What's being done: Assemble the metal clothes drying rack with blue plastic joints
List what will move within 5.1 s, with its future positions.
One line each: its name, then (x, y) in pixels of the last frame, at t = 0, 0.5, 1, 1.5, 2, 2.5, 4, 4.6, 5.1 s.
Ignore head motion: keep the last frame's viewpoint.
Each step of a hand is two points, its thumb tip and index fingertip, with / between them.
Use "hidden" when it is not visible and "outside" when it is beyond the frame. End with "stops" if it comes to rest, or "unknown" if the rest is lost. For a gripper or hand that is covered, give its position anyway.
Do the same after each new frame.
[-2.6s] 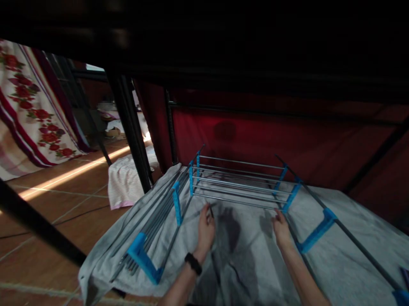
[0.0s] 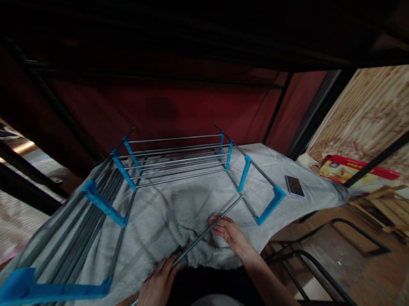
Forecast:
gray metal rod: (189, 247) (183, 230) (182, 223) (181, 221) (182, 216) (188, 214) (192, 207) stops
left hand: (171, 268)/(176, 258) (176, 240)/(181, 232) (178, 230)/(183, 223) (177, 227)/(183, 221) (177, 222)/(183, 216) (179, 223)/(187, 214) (123, 233)/(125, 230) stops
right hand: (218, 221)/(215, 220) (241, 202)/(243, 196) (240, 196)/(237, 189) (241, 196)/(238, 189) unknown

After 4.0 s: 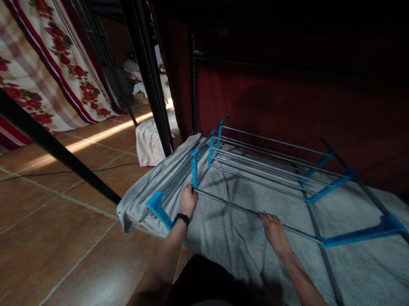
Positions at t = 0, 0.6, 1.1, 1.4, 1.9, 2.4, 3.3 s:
right hand: (264, 222)/(257, 216) (260, 220)/(254, 210) (227, 205)/(215, 198) (228, 205)/(215, 196) (228, 204)/(215, 194) (229, 204)/(216, 195) (225, 203)/(216, 195)

